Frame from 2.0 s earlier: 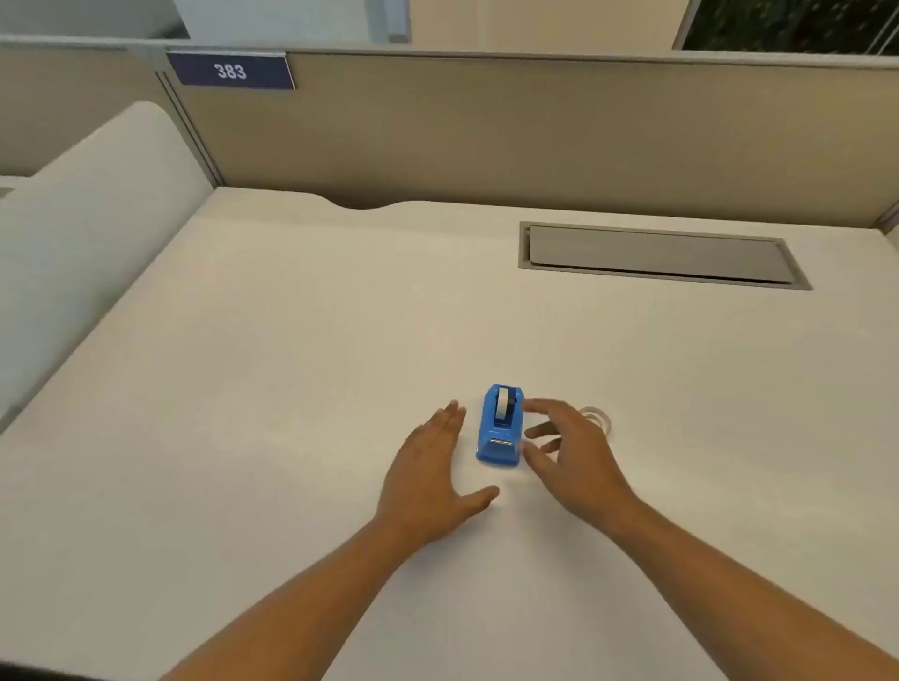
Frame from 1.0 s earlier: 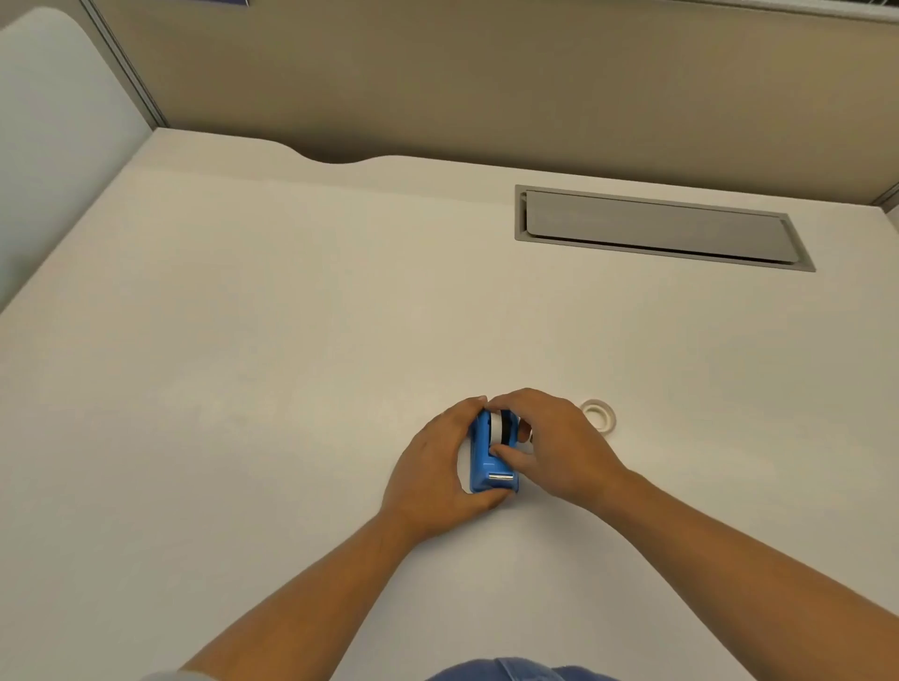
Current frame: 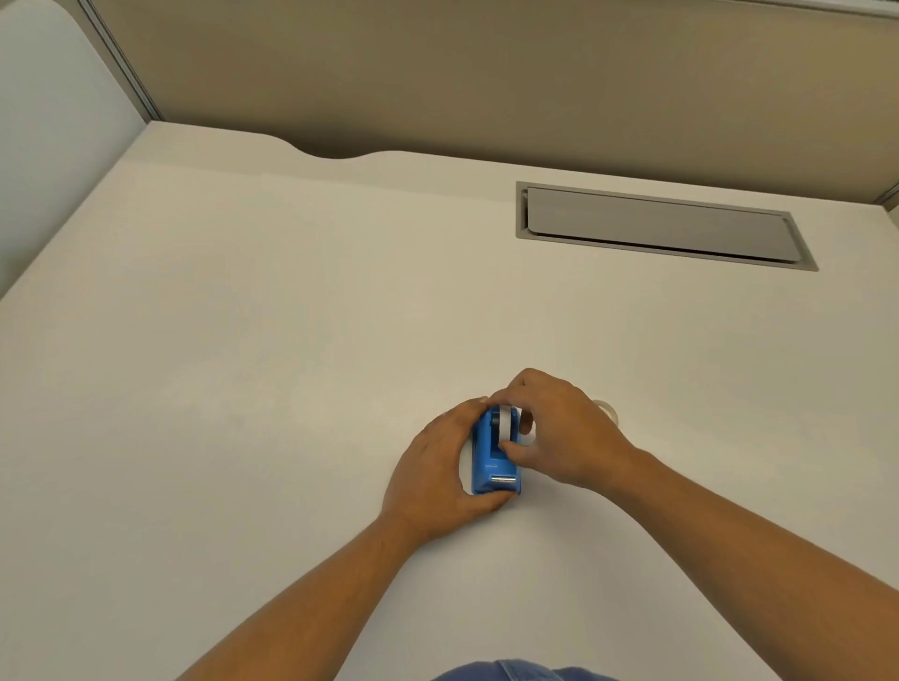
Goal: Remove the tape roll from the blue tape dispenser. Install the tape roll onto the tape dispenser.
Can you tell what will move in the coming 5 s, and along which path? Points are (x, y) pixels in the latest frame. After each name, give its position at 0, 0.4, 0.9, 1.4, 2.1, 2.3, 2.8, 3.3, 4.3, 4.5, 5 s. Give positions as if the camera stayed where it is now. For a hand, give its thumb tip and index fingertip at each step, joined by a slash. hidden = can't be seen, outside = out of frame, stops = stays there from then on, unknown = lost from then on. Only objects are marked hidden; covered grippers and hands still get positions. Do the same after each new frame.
white tape roll: (504, 424) (500, 426) (504, 427) (510, 421) (545, 519) (562, 529) (598, 549) (584, 479) stops
clear tape roll: (605, 413) (605, 413) (605, 413) (605, 413) (605, 413) (605, 413) (605, 413) (605, 413) (601, 420) (600, 421) (610, 432)
black tape spindle: (497, 425) hidden hidden hidden (525, 494) (538, 507) (552, 524) (544, 507) stops
left hand: (517, 488)/(487, 400) (516, 490)/(491, 403) (514, 491)/(495, 408) (520, 492)/(493, 404) (534, 510)/(533, 474) (538, 525)/(540, 482) (556, 538)/(548, 489) (547, 526)/(544, 487) (549, 521)/(536, 487) (549, 527)/(536, 494) (551, 535)/(536, 490)
right hand: (501, 441)/(483, 406) (497, 440)/(483, 423) (501, 433)/(481, 421) (501, 434)/(490, 421) (524, 527)/(530, 463) (535, 540)/(556, 471) (569, 554)/(580, 487) (568, 491)/(580, 444) (603, 446)/(605, 401) (606, 445)/(595, 392) (595, 443)/(610, 412)

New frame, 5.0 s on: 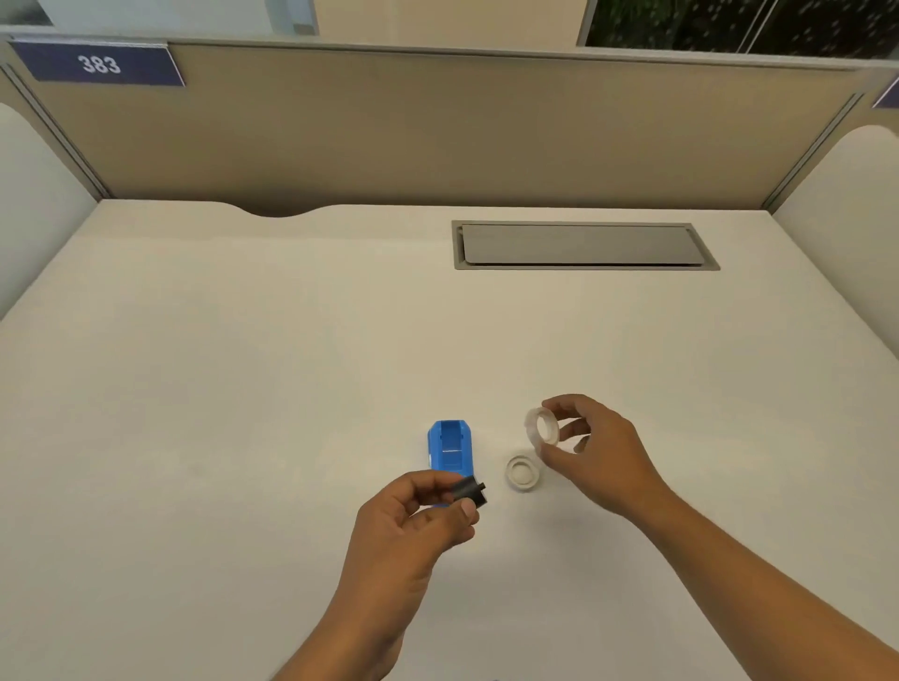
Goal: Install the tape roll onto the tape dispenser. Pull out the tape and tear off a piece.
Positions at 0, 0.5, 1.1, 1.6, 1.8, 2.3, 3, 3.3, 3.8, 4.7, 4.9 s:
clear tape roll: (542, 427) (502, 518) (475, 539) (466, 553) (461, 553) (450, 537) (447, 446) (445, 428) (456, 428) (449, 443) (449, 442)
black tape spindle: (471, 493) (464, 498) (466, 511) (474, 524) (475, 524) (474, 516) (458, 449) (454, 437) (451, 436) (447, 449) (446, 448)
left hand: (480, 516)/(471, 482) (467, 520)/(451, 505) (471, 529)/(459, 516) (462, 531)/(468, 512) (462, 529)/(468, 511) (463, 520)/(463, 507) (441, 448)/(445, 444) (436, 433)/(441, 427) (438, 433)/(439, 426) (460, 491)/(435, 415) (459, 490)/(435, 415)
right hand: (532, 440)/(542, 409) (506, 537)/(505, 476) (480, 553)/(485, 487) (493, 553)/(489, 497) (489, 557)/(480, 495) (487, 522)/(477, 503) (471, 450)/(464, 447) (468, 437)/(460, 432) (461, 435)/(461, 433) (462, 460)/(454, 420) (467, 468)/(452, 423)

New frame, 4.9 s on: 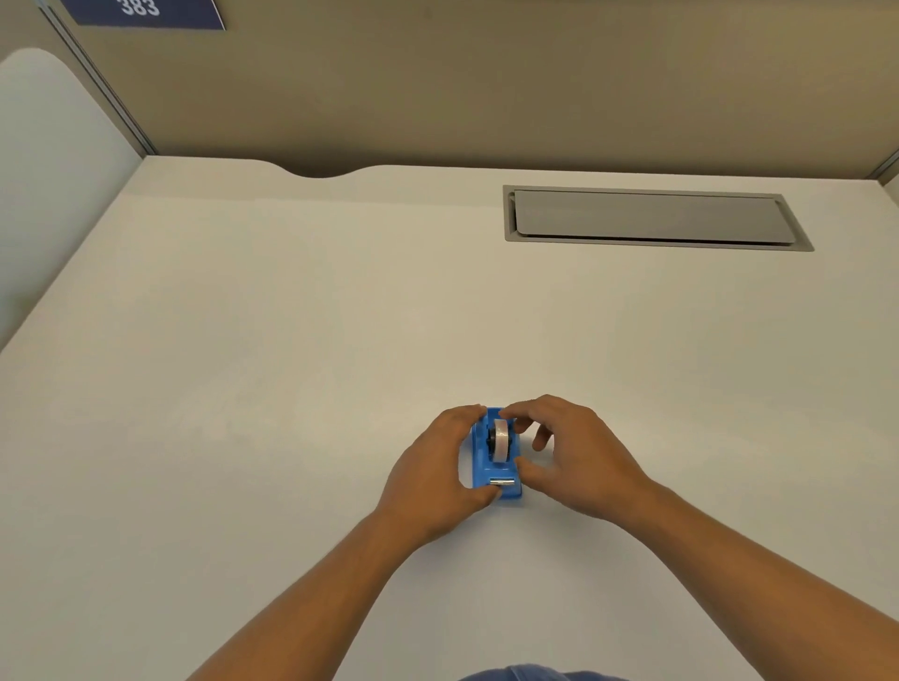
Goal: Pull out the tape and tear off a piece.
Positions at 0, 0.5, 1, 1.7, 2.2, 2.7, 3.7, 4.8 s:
left hand: (504, 484)/(481, 402) (505, 485)/(480, 403) (506, 485)/(481, 404) (505, 487)/(481, 408) (504, 485)/(490, 409) (507, 486)/(481, 408) (508, 462)/(485, 401) (494, 398)/(496, 404)
right hand: (515, 462)/(500, 413) (497, 455)/(495, 411) (498, 452)/(497, 408) (499, 453)/(496, 411) (501, 447)/(498, 406) (498, 440)/(493, 407) (490, 451)/(485, 403) (495, 449)/(491, 406)

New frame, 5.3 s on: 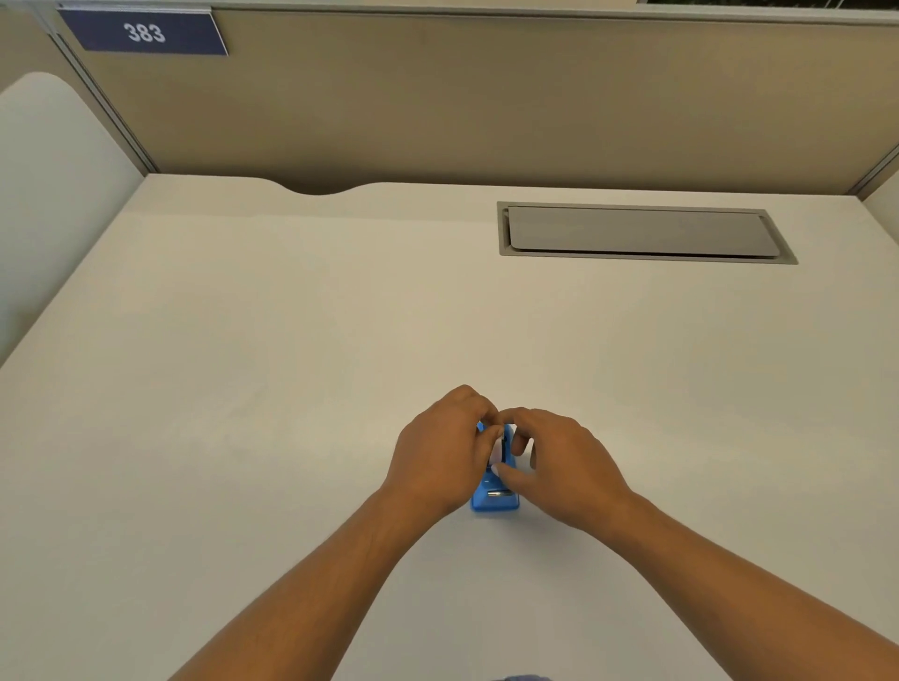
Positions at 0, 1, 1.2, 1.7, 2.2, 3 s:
left hand: (493, 419)/(497, 421) (491, 505)/(481, 398) (490, 504)/(479, 402) (498, 505)/(477, 404) (506, 504)/(478, 405) (507, 506)/(479, 414)
right hand: (491, 464)/(490, 425) (507, 465)/(501, 466) (506, 480)/(501, 480) (509, 526)/(509, 523) (511, 518)/(520, 522) (527, 513)/(516, 491)

